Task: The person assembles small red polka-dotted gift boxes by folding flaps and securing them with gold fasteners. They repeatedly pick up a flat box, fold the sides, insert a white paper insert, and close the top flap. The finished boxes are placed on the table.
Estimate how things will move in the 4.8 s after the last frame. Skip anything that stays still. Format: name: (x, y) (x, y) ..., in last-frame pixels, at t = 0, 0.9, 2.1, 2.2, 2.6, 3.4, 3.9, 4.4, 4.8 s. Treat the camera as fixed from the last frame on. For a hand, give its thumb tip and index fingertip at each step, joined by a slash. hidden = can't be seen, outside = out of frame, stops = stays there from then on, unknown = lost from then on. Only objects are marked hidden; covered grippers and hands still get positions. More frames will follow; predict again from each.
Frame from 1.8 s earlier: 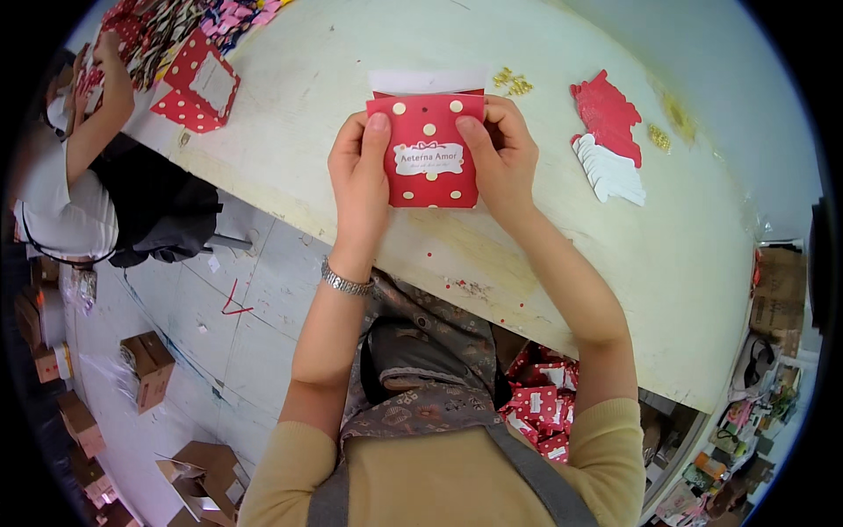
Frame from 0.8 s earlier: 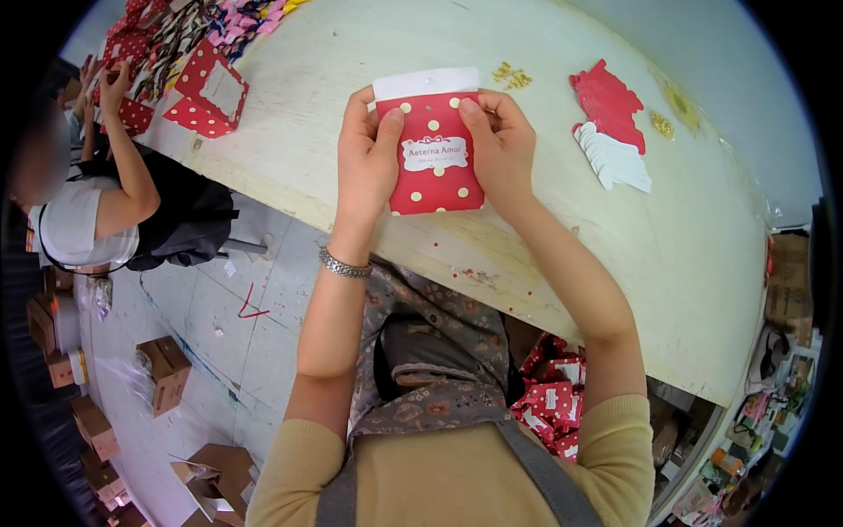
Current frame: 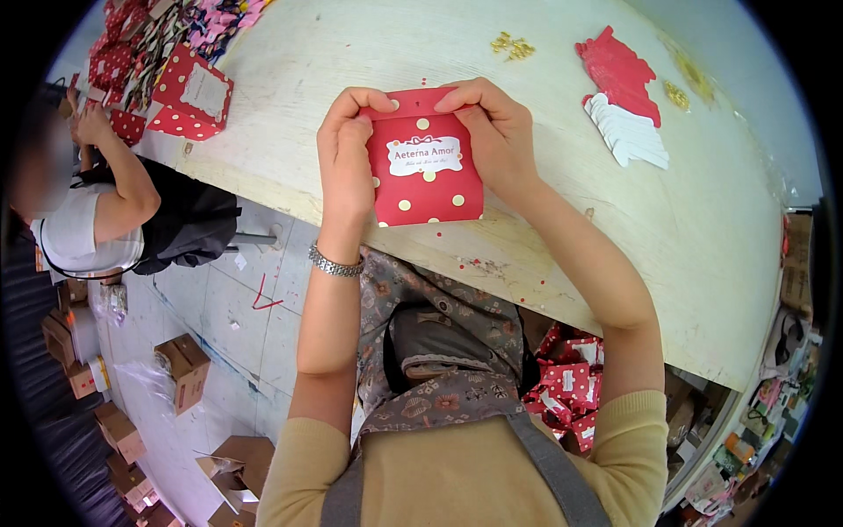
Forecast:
red polka-dot gift box: (425, 158) (423, 104) (422, 132) (420, 135) (429, 132) (431, 128) (426, 122) (427, 117) (409, 117)
red paper strip tag: hidden hidden (391, 85) (388, 87) (397, 96) (399, 88) (420, 97) (416, 96) (422, 108)
left hand: (375, 99)/(385, 96) (401, 109)/(386, 95) (406, 111)/(399, 102) (407, 116)/(398, 104) (406, 125)/(395, 110) (413, 122)/(402, 105) (415, 118)/(409, 104) (418, 134)/(406, 123) (407, 122)/(395, 103)
right hand: (459, 102)/(440, 107) (417, 190)/(413, 170) (444, 122)/(445, 123) (437, 125)/(438, 129) (513, 68)/(515, 72) (530, 73)/(528, 69) (439, 134)/(451, 124) (441, 138)/(447, 118) (430, 129)/(446, 102)

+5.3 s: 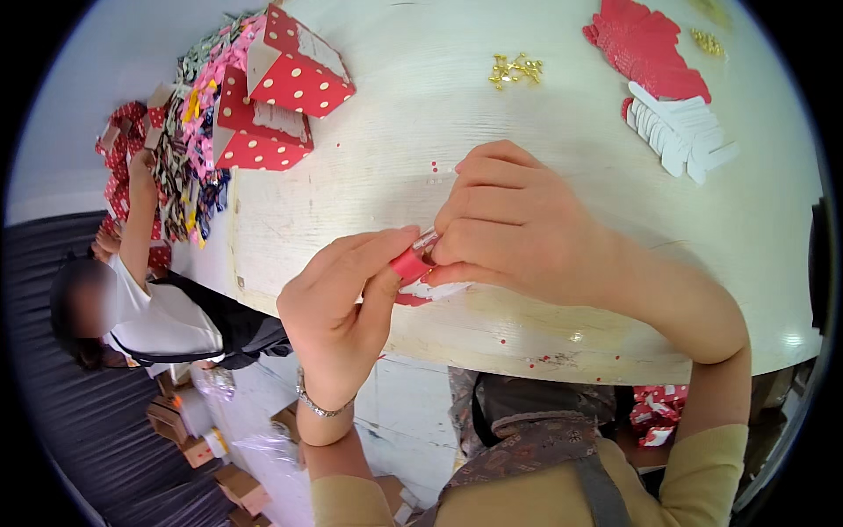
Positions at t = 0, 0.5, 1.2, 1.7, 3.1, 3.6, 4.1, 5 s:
red polka-dot gift box: (424, 270) (413, 268) (418, 263) (427, 276) (453, 259) (463, 267) (458, 276) (463, 291)
red paper strip tag: (411, 263) (400, 284) (397, 283) (422, 304) (442, 299) (440, 282) (447, 258) (449, 269)
small gold fastener: hidden hidden hidden (429, 267) hidden (439, 266) (443, 271) (449, 280)
left hand: (392, 261)/(397, 235) (400, 277)/(400, 256) (403, 268)/(399, 254) (428, 288)/(412, 277) (436, 283)/(428, 280) (441, 277)/(425, 267) (438, 260)/(428, 256) (438, 270)/(414, 259)
right hand: (445, 277)/(459, 253) (441, 290)/(456, 261) (439, 287)/(454, 259) (449, 283)/(447, 272) (465, 287)/(449, 282) (451, 286)/(446, 270) (457, 266)/(449, 248) (456, 281)/(443, 266)

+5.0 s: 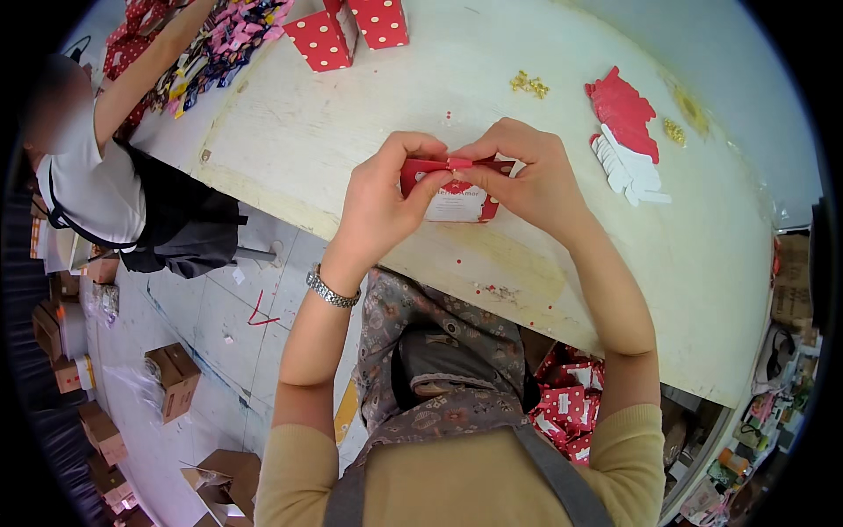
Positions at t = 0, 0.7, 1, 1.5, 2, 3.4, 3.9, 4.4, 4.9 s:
red polka-dot gift box: (457, 191) (592, 403) hidden hidden hidden hidden hidden hidden hidden
red polka-dot gift box: (323, 36) (333, 43) (418, 157) (454, 175) (449, 185) (466, 186) (470, 205) (470, 221) (463, 142)
left hand: (445, 167)/(433, 149) (339, 51)/(328, 41) (449, 191)/(379, 123) (472, 242)/(405, 147) (467, 238)/(394, 163) (436, 141)/(433, 118) (434, 156)/(444, 141) (455, 167)/(451, 168) (465, 169)/(440, 132)
right hand: (462, 173)/(458, 157) (537, 293)/(536, 265) (441, 220)/(476, 184) (507, 203)/(499, 198) (497, 212)/(505, 185) (503, 145)/(507, 152) (502, 151)/(491, 143) (509, 171)/(493, 169) (483, 176)/(482, 147)

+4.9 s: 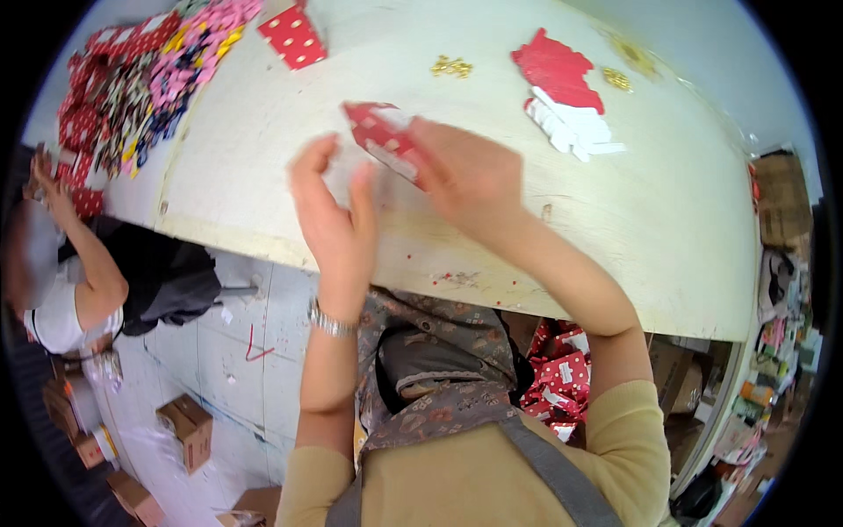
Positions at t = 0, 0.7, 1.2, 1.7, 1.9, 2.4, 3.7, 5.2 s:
red polka-dot gift box: (389, 141) (380, 162) (386, 172) (386, 171) (391, 168) (386, 163) (391, 152) (394, 150)
red paper strip tag: hidden (558, 102) (380, 109) (361, 119) (364, 124) (369, 109) (419, 182) (429, 172)
small gold fastener: hidden hidden hidden hidden (463, 74) (396, 164) (386, 153) (394, 165)
left hand: (387, 168)/(357, 139) (354, 145)/(343, 138) (365, 147)/(355, 137) (366, 162)/(350, 150) (369, 162)/(356, 150) (372, 161)/(360, 143) (382, 165)/(377, 153) (398, 187)/(379, 169)
right hand: (406, 170)/(400, 142) (572, 119)/(574, 115) (394, 141)/(401, 129) (456, 68)/(452, 65) (474, 76)/(468, 73) (412, 174)/(416, 158) (405, 169)/(408, 155) (418, 171)/(412, 144)

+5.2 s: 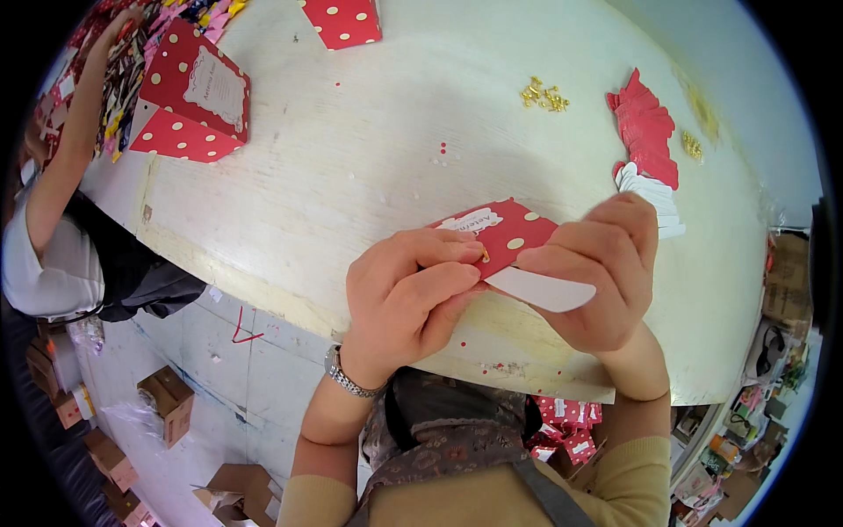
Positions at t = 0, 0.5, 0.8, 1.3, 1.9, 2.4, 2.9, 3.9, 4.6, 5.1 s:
red polka-dot gift box: (490, 237) (534, 249) (455, 283) (463, 256) (468, 243) (455, 253) (464, 257) (467, 257) (470, 263) (464, 274)
red paper strip tag: (533, 287) (506, 209) (448, 245) (440, 265) (436, 272) (441, 306) (451, 312) (451, 316) (453, 318) (450, 293)
small gold fastener: (485, 256) hidden hidden hidden hidden hidden (468, 262) (467, 263) (469, 281) hidden
left hand: (479, 280)/(469, 266) (458, 245)/(524, 272) (422, 222)/(447, 193) (440, 245)/(446, 219) (434, 266)/(462, 235) (443, 283)/(437, 269) (444, 292)/(464, 269) (440, 292)/(443, 283) (446, 286)/(449, 288) (440, 282)/(464, 266)
right hand: (514, 272)/(527, 251) (488, 264)/(501, 238) (478, 283)/(499, 260) (490, 279)/(501, 267) (472, 289)/(495, 266) (476, 300)/(500, 278) (481, 302)/(506, 280) (473, 308)/(498, 274) (471, 305)/(504, 281) (472, 296)/(497, 274)

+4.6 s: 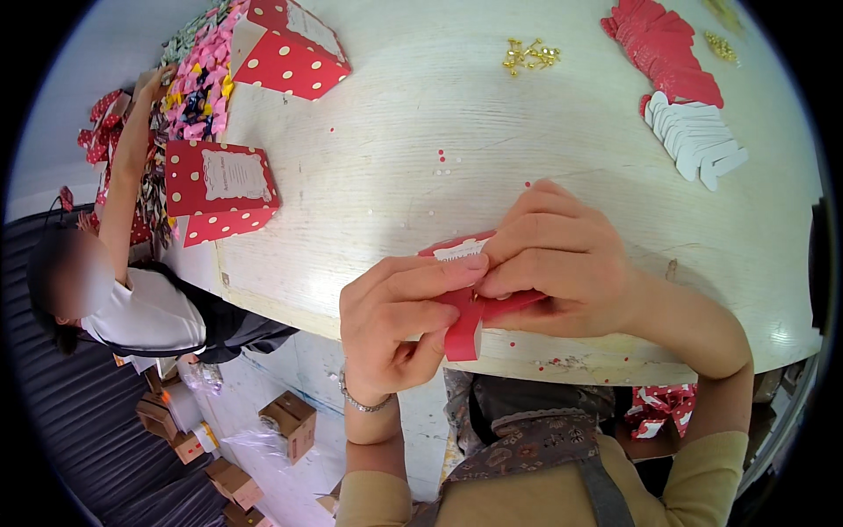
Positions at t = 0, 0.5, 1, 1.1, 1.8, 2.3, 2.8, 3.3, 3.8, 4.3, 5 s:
red polka-dot gift box: (472, 277) (467, 289) (490, 297) (492, 297) (504, 301) (522, 309) (653, 469) hidden hidden hidden hidden
red polka-dot gift box: (221, 188) (221, 188) (221, 188) (221, 188) (221, 188) (221, 188) (218, 191) (504, 252) (511, 239) (519, 233) (528, 284)
red paper strip tag: (461, 335) (456, 311) (474, 274) (477, 273) (512, 321) (537, 294) hidden hidden hidden hidden hidden
small gold fastener: (474, 295) hidden hidden hidden (505, 296) (520, 307) hidden hidden hidden hidden hidden
left hand: (460, 301)/(448, 309) (451, 299)/(459, 284) (474, 291)/(472, 259) (479, 291)/(473, 263) (491, 314)/(487, 305) (506, 310)/(500, 301) (222, 226)/(199, 216) (522, 374)/(435, 344) (491, 272)/(430, 237) (473, 222)/(462, 216) (451, 269)/(468, 246)
right hand: (484, 316)/(503, 292) (486, 307)/(495, 285) (491, 288)/(501, 265) (491, 288)/(505, 268) (525, 309)/(529, 304) (514, 310)/(526, 300) (651, 445)/(641, 408) (533, 331)/(553, 262) (553, 284)/(590, 237) (554, 218)/(558, 205) (565, 239)/(546, 231)

